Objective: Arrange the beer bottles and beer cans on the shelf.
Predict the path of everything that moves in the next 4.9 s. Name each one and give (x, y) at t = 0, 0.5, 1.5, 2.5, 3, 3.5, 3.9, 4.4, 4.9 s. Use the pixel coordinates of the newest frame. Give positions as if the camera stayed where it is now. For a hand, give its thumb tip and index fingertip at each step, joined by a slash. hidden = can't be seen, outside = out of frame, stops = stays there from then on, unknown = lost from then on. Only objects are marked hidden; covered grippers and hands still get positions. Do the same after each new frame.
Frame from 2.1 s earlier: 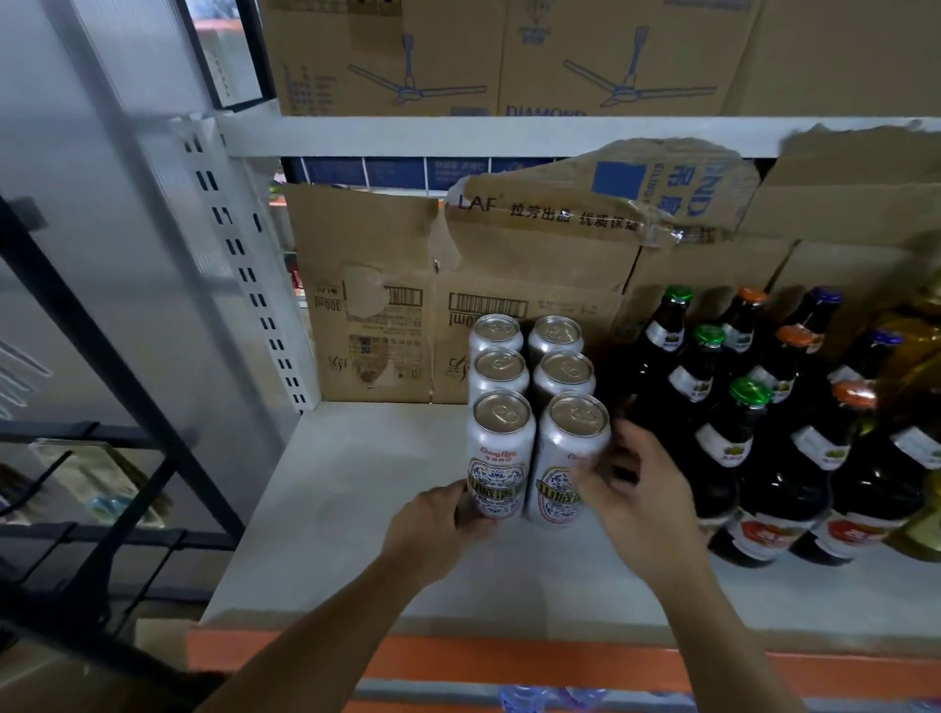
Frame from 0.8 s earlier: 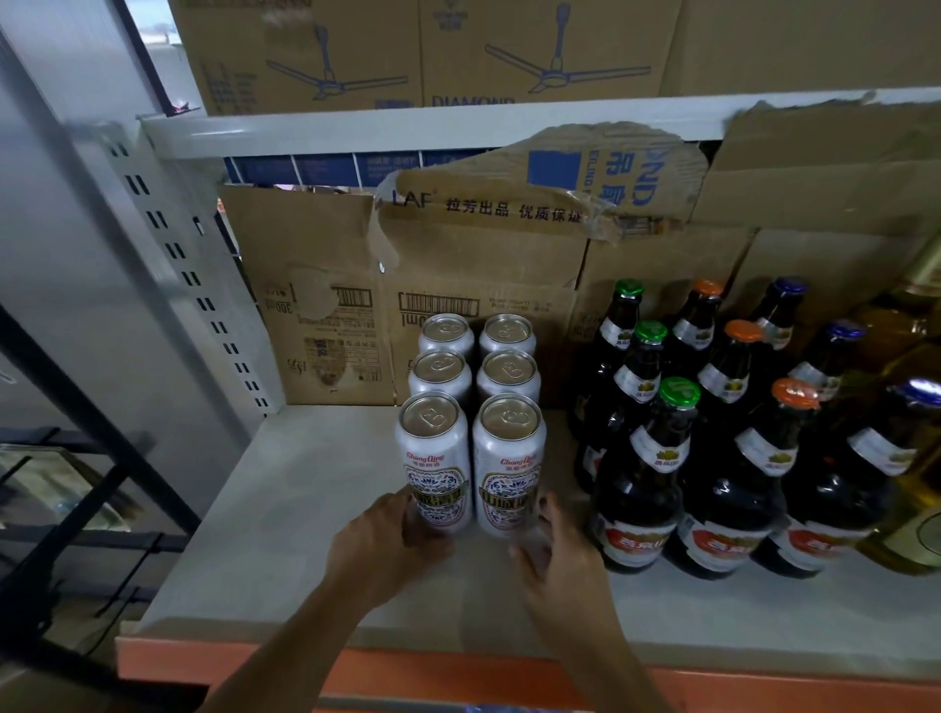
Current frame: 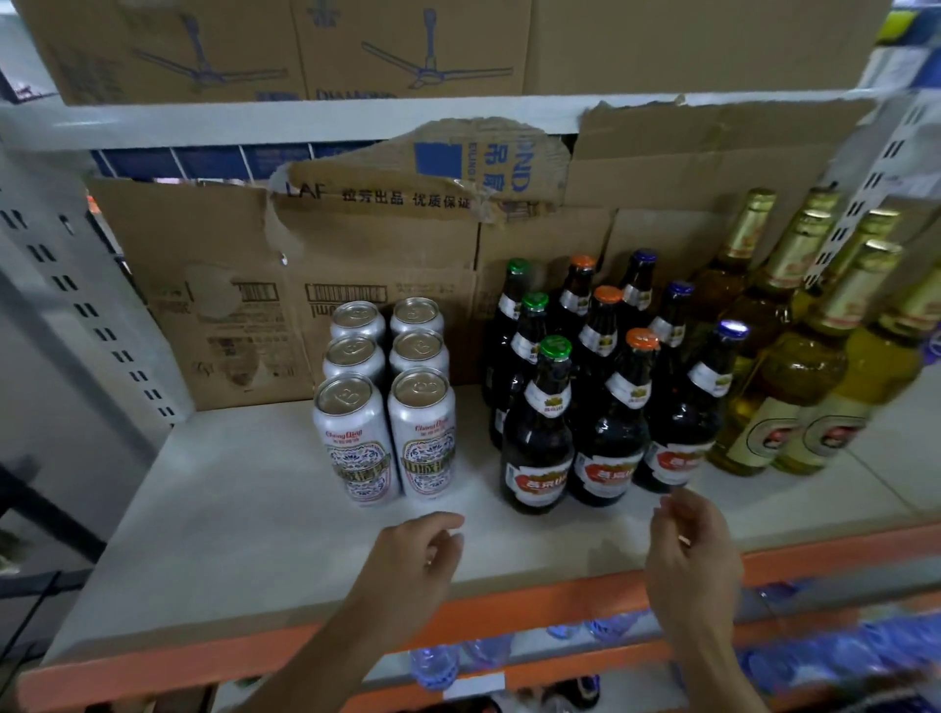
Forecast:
left hand: (458, 537)/(469, 522) (492, 420)/(497, 415) (496, 416)/(535, 408) unknown
right hand: (663, 510)/(663, 493) (738, 396)/(698, 397) (697, 377)/(658, 378) unknown

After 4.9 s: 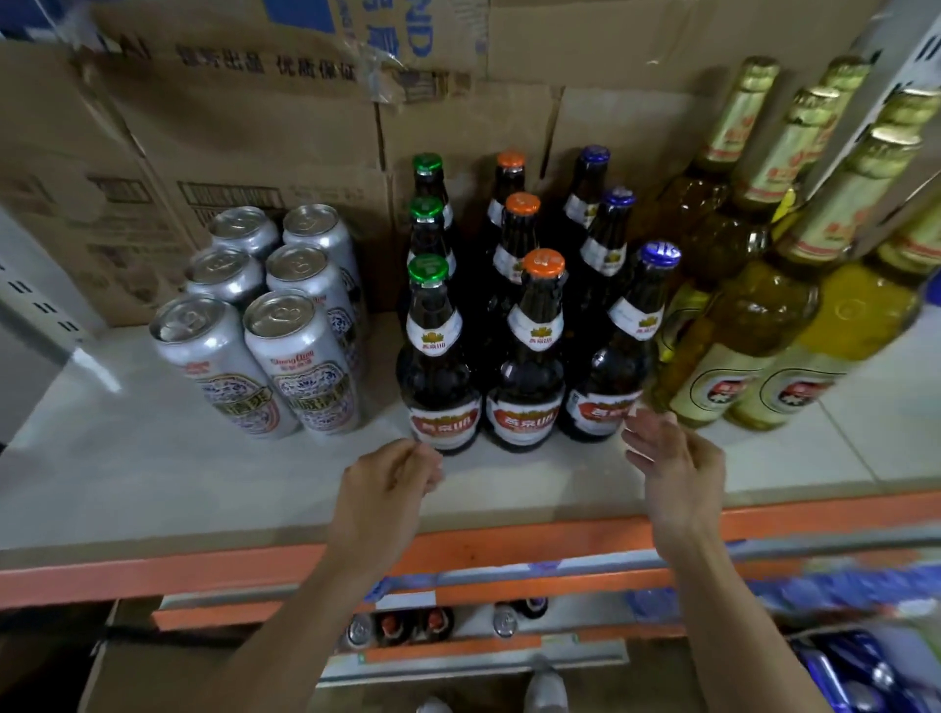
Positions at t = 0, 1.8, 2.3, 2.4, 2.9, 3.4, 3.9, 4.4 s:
golden beer bottle with foil neck: (838, 326) hidden (887, 292) (896, 289) (860, 291) (877, 288) (857, 295) (862, 295)
golden beer bottle with foil neck: (757, 309) hidden (732, 311) (725, 313) (716, 314) (711, 313) (727, 310) (720, 313)

